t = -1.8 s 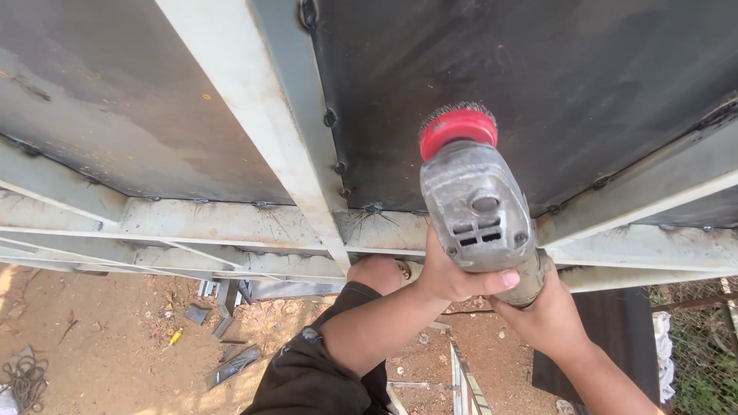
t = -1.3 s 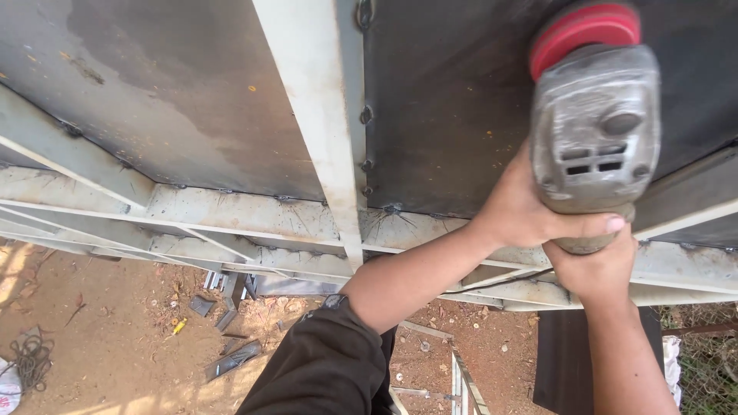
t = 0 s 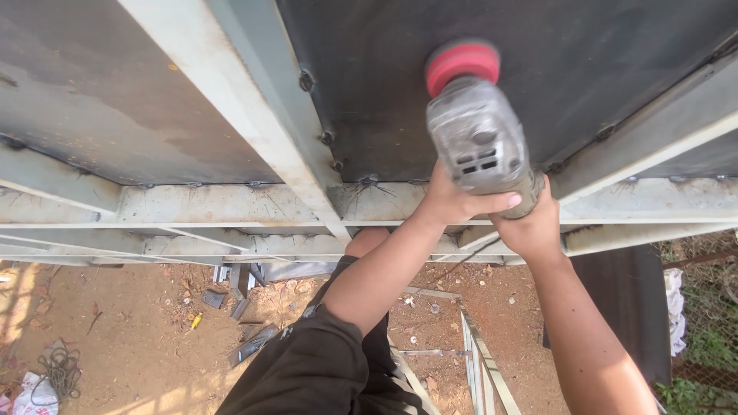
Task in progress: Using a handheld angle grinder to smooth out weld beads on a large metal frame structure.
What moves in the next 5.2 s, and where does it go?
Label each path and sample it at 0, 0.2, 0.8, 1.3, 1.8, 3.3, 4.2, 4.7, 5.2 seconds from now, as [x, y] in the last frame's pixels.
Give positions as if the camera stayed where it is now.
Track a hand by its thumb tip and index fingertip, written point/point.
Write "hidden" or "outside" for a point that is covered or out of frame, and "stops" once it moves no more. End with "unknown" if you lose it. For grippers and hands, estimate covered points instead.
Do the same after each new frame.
gray angle grinder with red wire cup brush: [482, 144] [457, 163] [477, 171] [517, 164] [533, 158] [497, 202] [498, 248] [525, 229] [535, 249]
left hand: [512, 205]/[499, 164] [501, 209]/[486, 173] [523, 218]/[510, 186] [542, 224]/[531, 179] [550, 219]/[520, 151] [554, 226]/[511, 181] [523, 235]/[491, 219] [570, 238]/[524, 207] [566, 232]/[531, 223]
right hand: [491, 203]/[517, 177] [486, 209]/[508, 185] [506, 221]/[531, 193] [515, 219]/[544, 199] [497, 250]/[516, 221] [513, 286]/[533, 253] [507, 311]/[521, 286] [528, 309]/[548, 281] [526, 319]/[548, 299]

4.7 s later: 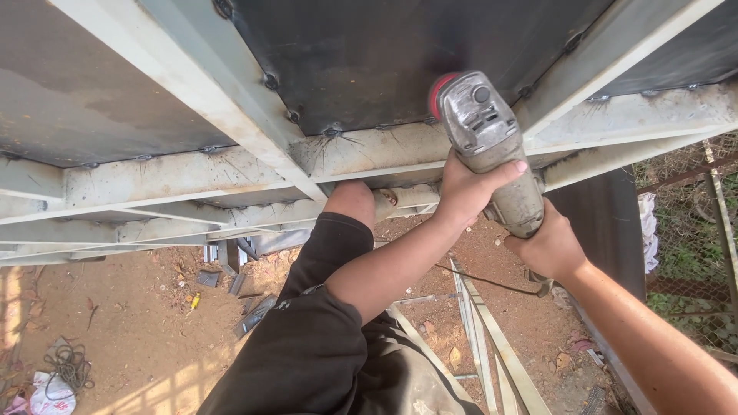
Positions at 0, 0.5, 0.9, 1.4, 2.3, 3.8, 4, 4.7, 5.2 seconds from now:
gray angle grinder with red wire cup brush: [496, 161] [507, 181] [476, 186] [466, 185] [449, 186] [490, 183] [504, 173] [495, 188] [510, 177]
left hand: [538, 161]/[493, 138] [534, 157]/[502, 155] [502, 159]/[472, 160] [482, 156]/[455, 157] [465, 156]/[441, 157] [517, 157]/[487, 155] [543, 154]/[502, 148] [529, 160]/[493, 160] [550, 152]/[513, 151]
right hand: [504, 241]/[522, 212] [503, 252]/[524, 230] [485, 261]/[496, 240] [476, 258]/[486, 241] [460, 261]/[471, 239] [488, 263]/[498, 244] [501, 260]/[515, 242] [485, 261]/[497, 246] [492, 257]/[506, 245]

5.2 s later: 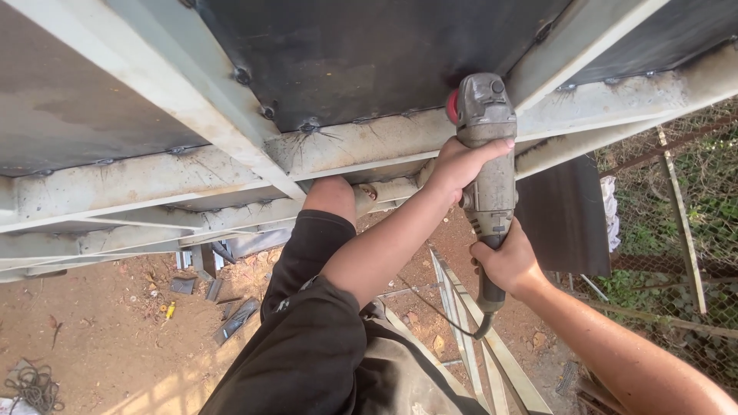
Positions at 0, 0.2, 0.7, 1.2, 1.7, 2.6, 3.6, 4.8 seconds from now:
gray angle grinder with red wire cup brush: [489, 168] [477, 179] [411, 149] [415, 177] [420, 171] [403, 174] [377, 152] [346, 137]
left hand: [527, 143]/[490, 142] [506, 149]/[476, 152] [442, 152]/[404, 118] [432, 157]/[408, 151] [436, 153]/[410, 146] [413, 148]/[391, 145] [390, 137]/[360, 121] [370, 138]/[344, 106]
right hand: [475, 247]/[488, 235] [468, 251]/[479, 239] [430, 246]/[444, 209] [435, 260]/[444, 226] [438, 254]/[449, 223] [436, 241]/[444, 202] [428, 224]/[440, 178] [409, 205]/[420, 155]

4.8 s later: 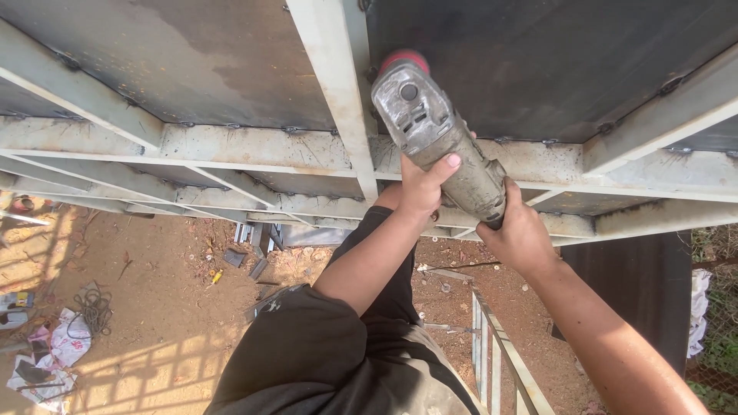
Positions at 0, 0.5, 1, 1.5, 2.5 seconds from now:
gray angle grinder with red wire cup brush: [441, 148] [433, 176] [436, 174] [438, 126] [424, 106]
left hand: [467, 152]/[449, 118] [439, 172]/[420, 155] [447, 174]/[425, 159] [469, 146]/[440, 107] [460, 134]/[444, 83]
right hand: [483, 226]/[505, 181] [477, 241]/[489, 200] [483, 229]/[490, 189] [471, 196]/[490, 164] [453, 185]/[483, 148]

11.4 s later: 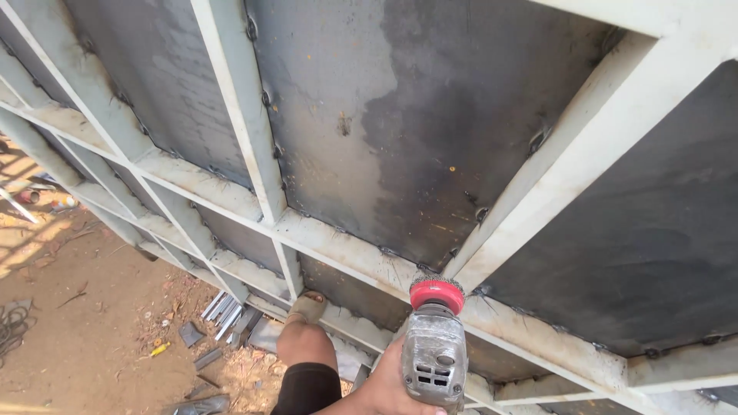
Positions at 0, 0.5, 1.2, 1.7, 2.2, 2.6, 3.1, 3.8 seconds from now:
gray angle grinder with red wire cup brush: [435, 355] [406, 210] [279, 43] [344, 76] [442, 106] [525, 117] [301, 86] [470, 157]
left hand: [443, 409]/[450, 336] [413, 256]/[414, 198] [277, 21]/[272, 19] [360, 57]/[341, 45] [482, 135]/[437, 88] [543, 173]/[502, 93] [300, 78]/[295, 63] [480, 213]/[449, 145]
right hand: outside/[528, 380] [404, 302]/[424, 283] [346, 153]/[364, 128] [384, 185]/[401, 162] [416, 213]/[433, 201] [422, 209]/[447, 199] [350, 181]/[363, 160] [410, 246]/[427, 226]

